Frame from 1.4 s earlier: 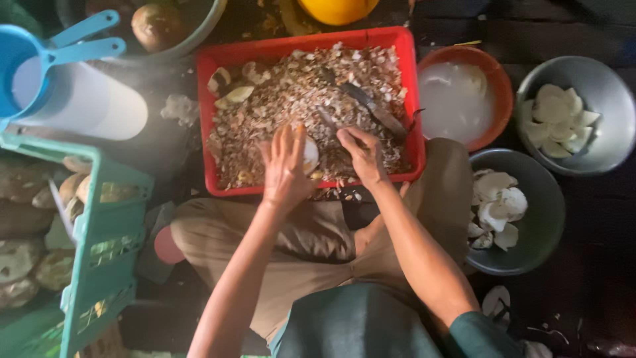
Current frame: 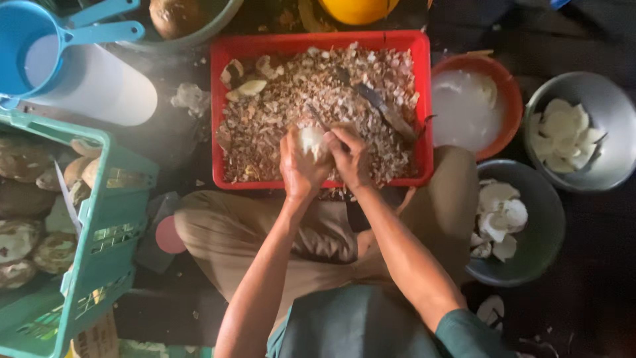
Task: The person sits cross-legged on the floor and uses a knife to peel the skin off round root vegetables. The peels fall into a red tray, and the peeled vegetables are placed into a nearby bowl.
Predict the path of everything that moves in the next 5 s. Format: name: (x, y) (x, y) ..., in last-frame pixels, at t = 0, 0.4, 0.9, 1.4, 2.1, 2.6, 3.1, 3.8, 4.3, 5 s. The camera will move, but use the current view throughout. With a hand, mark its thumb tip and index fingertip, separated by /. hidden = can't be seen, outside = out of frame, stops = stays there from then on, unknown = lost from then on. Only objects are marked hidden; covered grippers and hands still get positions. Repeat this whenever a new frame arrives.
round white partly peeled root vegetable: (313, 143) (309, 152) (310, 152) (307, 156) (309, 149) (305, 153) (311, 144) (310, 146) (302, 149) (309, 152)
small paring knife: (322, 122) (339, 120) (310, 125) (336, 122) hidden hidden (312, 118) (305, 118) (284, 140) (328, 118)
left hand: (327, 155)/(298, 128) (327, 170)/(290, 121) (328, 169)/(306, 133) (323, 174)/(287, 122) (325, 164)/(300, 135) (330, 158)/(297, 130) (332, 161)/(296, 126) (331, 164)/(302, 130) (329, 160)/(306, 144) (324, 175)/(308, 117)
right hand: (328, 138)/(325, 139) (345, 129)/(340, 130) (318, 129)/(314, 129) (342, 131)/(338, 132) (309, 141)/(307, 136) (314, 146)/(311, 141) (316, 141)/(315, 145) (312, 131)/(312, 132) (300, 147)/(296, 139) (340, 128)/(336, 130)

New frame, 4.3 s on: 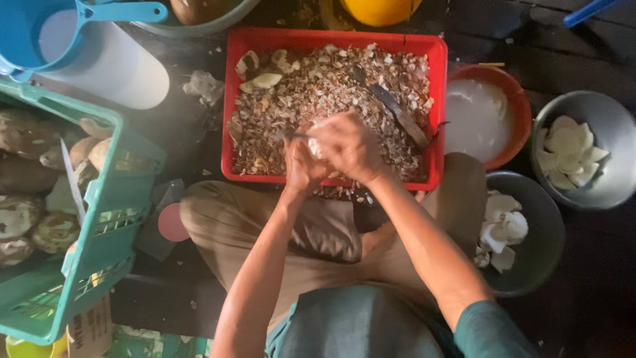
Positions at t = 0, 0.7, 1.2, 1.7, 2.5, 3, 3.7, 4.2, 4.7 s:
round white partly peeled root vegetable: (317, 146) (324, 150) (328, 148) stops
small paring knife: (303, 135) (346, 118) (324, 122) (325, 122) (323, 122) (334, 125) (347, 119) (325, 127) hidden
left hand: (343, 159)/(321, 141) (337, 173)/(326, 115) (344, 156)/(315, 117) (341, 157)/(317, 124) (347, 153)/(315, 124) (345, 147)/(314, 122) (345, 162)/(310, 125) (343, 160)/(318, 122) (344, 148)/(317, 117)
right hand: (319, 144)/(315, 135) (356, 128)/(352, 130) (327, 134)/(329, 140) (330, 133)/(330, 132) (330, 132)/(330, 135) (338, 133)/(337, 131) (360, 130)/(356, 128) (339, 136)/(336, 133) (338, 138)/(336, 133)

